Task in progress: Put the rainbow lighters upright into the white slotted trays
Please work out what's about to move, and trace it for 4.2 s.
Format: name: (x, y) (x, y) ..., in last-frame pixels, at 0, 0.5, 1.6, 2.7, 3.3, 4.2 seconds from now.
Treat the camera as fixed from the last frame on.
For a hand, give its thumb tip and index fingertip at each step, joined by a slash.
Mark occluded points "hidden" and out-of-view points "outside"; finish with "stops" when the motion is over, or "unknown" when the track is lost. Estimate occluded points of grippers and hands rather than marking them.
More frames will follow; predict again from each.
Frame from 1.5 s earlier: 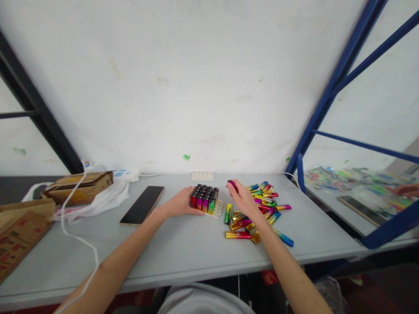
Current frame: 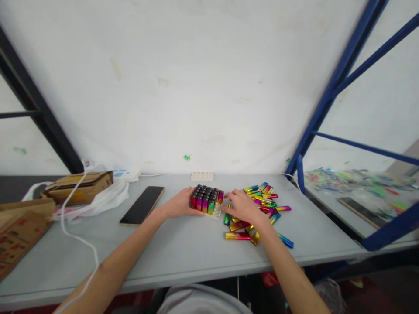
green and gold lighter: (227, 217) (233, 200) hidden (232, 189) (221, 201) (220, 200)
right hand: (222, 208)/(225, 200) (231, 195)/(231, 195) unknown

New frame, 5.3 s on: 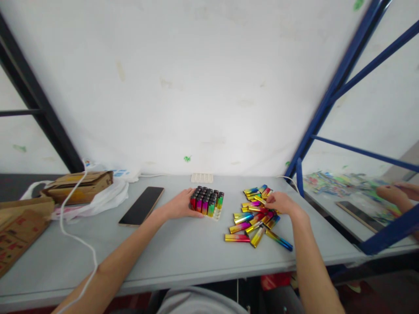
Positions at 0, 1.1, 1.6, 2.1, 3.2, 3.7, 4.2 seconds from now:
silver and gold lighter: (263, 201) (236, 190) (234, 191) (233, 193) (219, 205) stops
right hand: (267, 205)/(268, 206) (236, 178)/(234, 193) unknown

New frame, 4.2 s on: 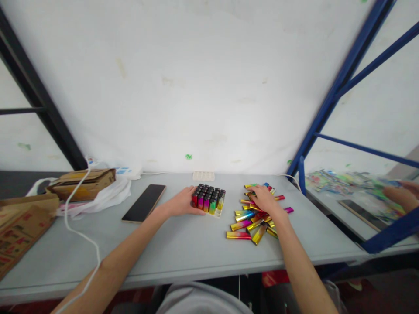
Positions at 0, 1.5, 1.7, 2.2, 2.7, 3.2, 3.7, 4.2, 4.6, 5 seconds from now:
blue and gold lighter: (252, 194) (231, 196) (233, 194) (232, 190) (222, 206) stops
green and gold lighter: (250, 186) (250, 186) (250, 186) (250, 186) (250, 186) (250, 186) (250, 186) (250, 186) (248, 186) (239, 184)
right hand: (251, 195)/(246, 190) (229, 187)/(231, 199) (230, 184)/(232, 198) (230, 179)/(225, 191) (220, 198)/(223, 199) (219, 203)/(224, 204) (218, 207)/(225, 209) (258, 189)/(250, 183) (251, 186)/(248, 184) (237, 185)/(237, 181)

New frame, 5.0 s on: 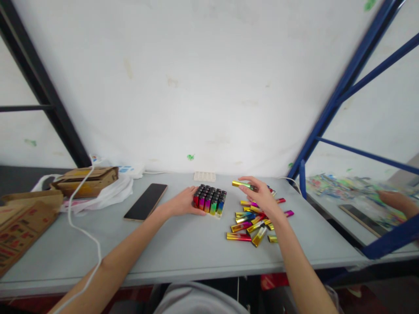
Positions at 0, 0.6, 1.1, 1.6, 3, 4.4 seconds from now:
green and gold lighter: (242, 185) (236, 185) (239, 192) (239, 193) (221, 206) (219, 208)
right hand: (238, 186)/(238, 182) (232, 182)/(230, 189) (232, 188)/(237, 200) (231, 190)/(237, 200) (220, 210)/(216, 201) (243, 179)/(241, 179)

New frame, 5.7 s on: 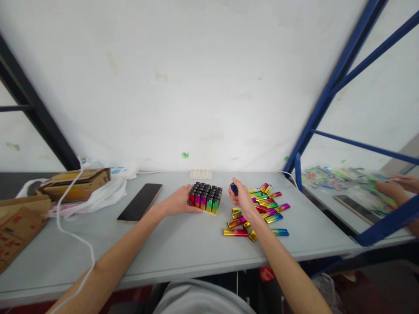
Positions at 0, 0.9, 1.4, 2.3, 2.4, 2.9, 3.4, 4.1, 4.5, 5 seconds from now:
white slotted tray filled with lighters: (204, 203) (223, 186) (231, 178) stops
white slotted tray: (200, 174) (200, 174) (212, 201) (219, 201) (218, 202) (219, 205) (211, 198) (215, 200) stops
blue and gold lighter: (234, 189) (241, 184) (239, 187) (217, 188) (217, 188) (213, 191) (199, 188) (203, 189) stops
blue and gold lighter: hidden hidden hidden hidden hidden hidden (243, 215) (231, 192) (231, 185) (234, 189)
right hand: (231, 178)/(233, 194) (240, 171)/(240, 188) (237, 178)/(239, 191) (218, 189)/(220, 185) (218, 189)/(220, 186) (215, 192)/(214, 186) (249, 217)/(242, 213) (229, 195)/(227, 192) (228, 179)/(226, 185) (225, 184)/(231, 197)

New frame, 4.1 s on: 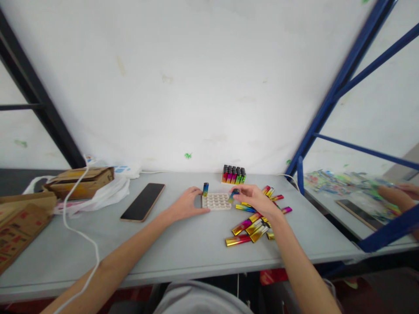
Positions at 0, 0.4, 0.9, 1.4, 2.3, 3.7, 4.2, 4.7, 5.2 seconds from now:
blue and gold lighter: (234, 194) (234, 186) (236, 191) (235, 193) (214, 198) (207, 195) stops
red and gold lighter: hidden hidden hidden hidden hidden (248, 197) (251, 195) (234, 192) (231, 186)
left hand: (210, 210)/(206, 196) (211, 213)/(208, 198) (212, 213)/(209, 198) (212, 213)/(209, 198) (214, 218)/(211, 201) (211, 214)/(207, 198) stops
right hand: (232, 197)/(229, 194) (231, 181)/(229, 186) (227, 186)/(233, 199) (227, 189)/(234, 200) (215, 197)/(213, 197) (242, 199)/(243, 197) (251, 197)/(251, 199) (233, 184)/(236, 192) (227, 183)/(227, 192)

